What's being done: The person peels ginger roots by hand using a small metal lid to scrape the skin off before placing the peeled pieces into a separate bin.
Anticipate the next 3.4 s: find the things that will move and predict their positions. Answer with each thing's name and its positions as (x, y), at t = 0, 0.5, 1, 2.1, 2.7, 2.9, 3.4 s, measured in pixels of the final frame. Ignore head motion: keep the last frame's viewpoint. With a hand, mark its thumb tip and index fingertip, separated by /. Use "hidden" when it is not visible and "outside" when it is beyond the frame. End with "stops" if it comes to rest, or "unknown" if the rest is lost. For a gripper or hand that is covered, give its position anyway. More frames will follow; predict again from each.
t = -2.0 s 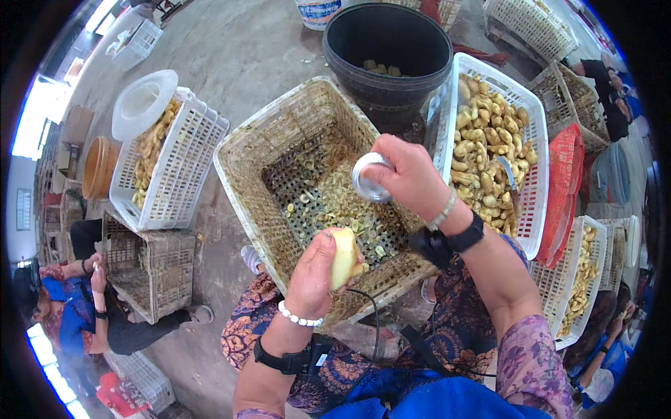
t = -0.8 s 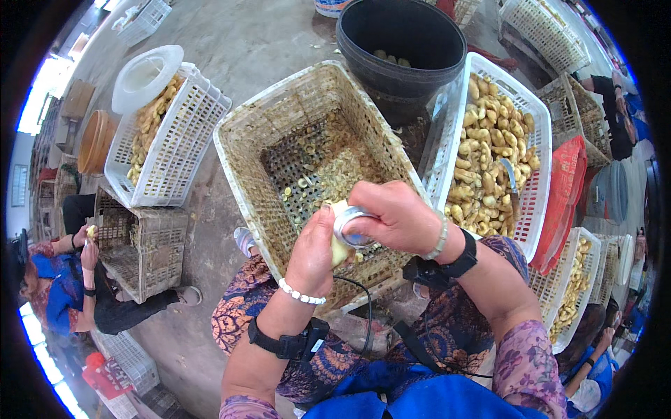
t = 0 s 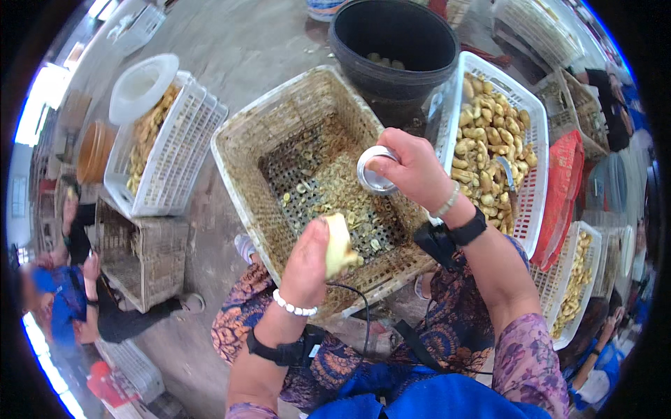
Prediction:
small round metal lid: (379, 171) (342, 246) (392, 165) (360, 192) (358, 228) (356, 242) (369, 217)
pale peeled ginger root: (338, 245) (321, 225) (321, 224) (320, 238) (334, 252) (338, 254) (335, 245)
left hand: (321, 219)/(344, 224) (298, 202)/(321, 206) (299, 197)/(322, 205) (302, 214)/(318, 217) (320, 222)/(348, 223) (334, 229)/(355, 229) (325, 226)/(344, 224)
right hand: (368, 167)/(377, 161) (334, 248)/(349, 230) (377, 166)/(397, 161) (349, 193)/(366, 182) (348, 229)/(358, 212) (348, 249)/(357, 228) (358, 217)/(364, 209)

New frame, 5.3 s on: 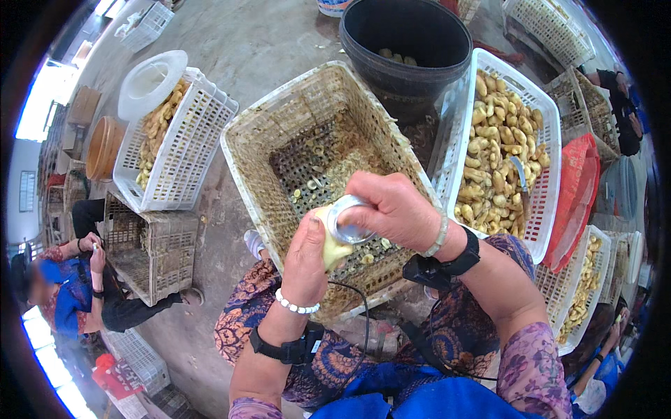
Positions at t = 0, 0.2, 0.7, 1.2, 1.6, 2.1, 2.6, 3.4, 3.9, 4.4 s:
small round metal lid: (351, 220) (371, 176) (358, 232) (390, 174) (349, 234) (366, 204) (380, 179) (387, 182) (368, 205) (374, 241)
pale peeled ginger root: (331, 241) (337, 241) (328, 240) (338, 238) (329, 235) (348, 240) (358, 241) (373, 266) (373, 268) (374, 275)
left hand: (311, 216)/(334, 210) (318, 217)/(344, 218) (308, 213)/(344, 208) (319, 212)/(352, 215) (313, 206)/(344, 212) (335, 210)/(360, 222) (336, 210)/(372, 212) (369, 295)/(392, 249) (373, 287)/(385, 260) (369, 286)/(378, 271)
right hand: (345, 215)/(356, 204) (366, 174)/(382, 167) (349, 232)/(358, 215) (381, 176)/(397, 169) (347, 236)/(363, 217) (365, 194)/(388, 183) (376, 158)/(375, 167) (377, 188)/(394, 179) (359, 200)/(369, 199) (363, 241)/(371, 227)

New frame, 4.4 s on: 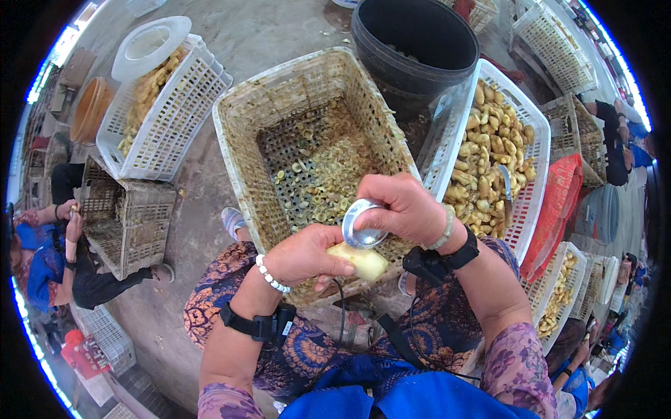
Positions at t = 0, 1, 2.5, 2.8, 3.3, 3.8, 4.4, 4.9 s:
small round metal lid: (365, 224) (369, 253) (353, 191) (382, 148) (339, 212) (331, 195) (345, 173) (367, 150)
pale peeled ginger root: (360, 261) (355, 285) (336, 202) (322, 216) (319, 249) (317, 234) (317, 240) (324, 244)
left hand: (354, 271)/(363, 257) (346, 292)/(364, 273) (344, 217)/(329, 186) (331, 231)/(324, 199) (330, 256)/(338, 233) (327, 256)/(329, 237) (331, 262)/(332, 244) (326, 259)/(320, 245)
right hand: (354, 223)/(363, 210) (365, 265)/(378, 240) (363, 175)/(343, 180) (381, 137)/(370, 147) (328, 206)/(332, 193) (323, 196)/(330, 184) (337, 174)/(349, 169) (355, 152)/(371, 151)

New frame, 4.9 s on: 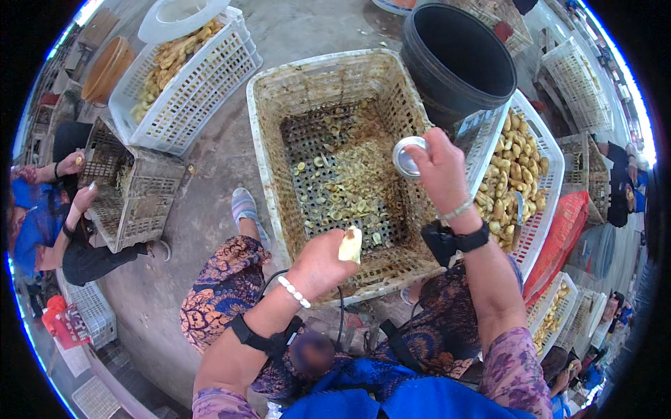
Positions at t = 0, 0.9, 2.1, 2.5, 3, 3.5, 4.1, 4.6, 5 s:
small round metal lid: (412, 158) (366, 204) (374, 183) (354, 213) (384, 182) (379, 189) (364, 207) (374, 186) (353, 212)
pale peeled ginger root: (351, 245) (354, 242) (348, 243) (343, 243) (342, 237) (344, 241) (340, 242) (334, 238) (325, 239)
left hand: (352, 261)/(345, 245) (361, 245)/(358, 220) (357, 261)/(348, 248) (346, 258)/(332, 241) (357, 255)/(344, 226) (361, 256)/(347, 231) (356, 262)/(350, 243) (339, 251)/(332, 241) (332, 249)/(326, 238)
right hand: (401, 158)/(415, 160) (364, 191)/(369, 197) (368, 181)/(381, 173) (357, 200)/(365, 194) (379, 172)/(386, 171) (378, 172)/(385, 171) (366, 191)/(373, 182) (365, 181)/(371, 176) (355, 193)/(362, 189)

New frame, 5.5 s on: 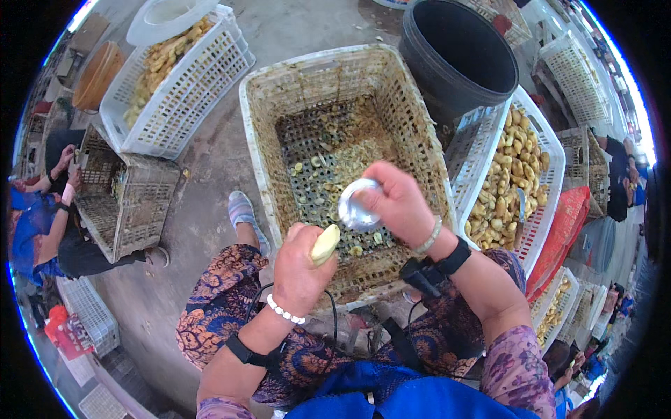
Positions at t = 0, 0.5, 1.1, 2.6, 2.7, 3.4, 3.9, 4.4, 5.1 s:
small round metal lid: (362, 204) (369, 206) (373, 228) (385, 194) (378, 206) (425, 203) (411, 215) (374, 222) (363, 254)
pale peeled ginger root: (325, 244) (327, 244) (344, 249) (342, 240) (340, 236) (349, 221) (356, 212) (335, 194) (300, 190)
left hand: (330, 255)/(322, 240) (335, 251)/(326, 233) (353, 271)/(346, 243) (348, 261)/(337, 235) (351, 258)/(337, 234) (339, 230)/(364, 204) (347, 209)/(360, 191) (314, 189)/(336, 183) (277, 181)/(304, 172)
right hand: (355, 196)/(362, 189) (363, 195)/(370, 193) (367, 222)/(369, 213) (383, 181)/(390, 178) (374, 197)/(379, 193) (425, 188)/(432, 186) (416, 191)/(414, 206) (373, 205)/(373, 220) (362, 228)/(365, 235)

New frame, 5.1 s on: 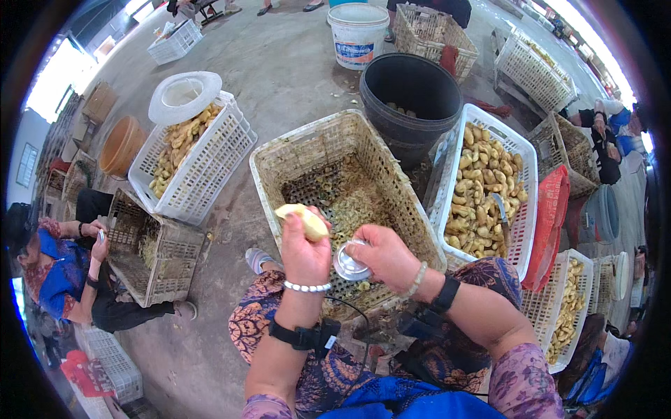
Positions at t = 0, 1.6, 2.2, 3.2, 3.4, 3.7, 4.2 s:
small round metal lid: (353, 260) (374, 245) (417, 252) (523, 222) (532, 226) hidden hidden
pale peeled ginger root: (304, 221) (336, 228) hidden hidden hidden hidden hidden
left hand: (288, 215)/(306, 209) (325, 219)/(335, 214) (394, 228)/(400, 224) (462, 225)/(462, 223) (468, 231)/(467, 224) (485, 231)/(484, 217) (478, 228)/(476, 223)
right hand: (349, 240)/(353, 246) (372, 235)/(376, 231) (417, 240)/(419, 227) (520, 214)/(524, 202) (529, 221)/(532, 208) (525, 227)/(523, 208) (525, 221)/(519, 205)

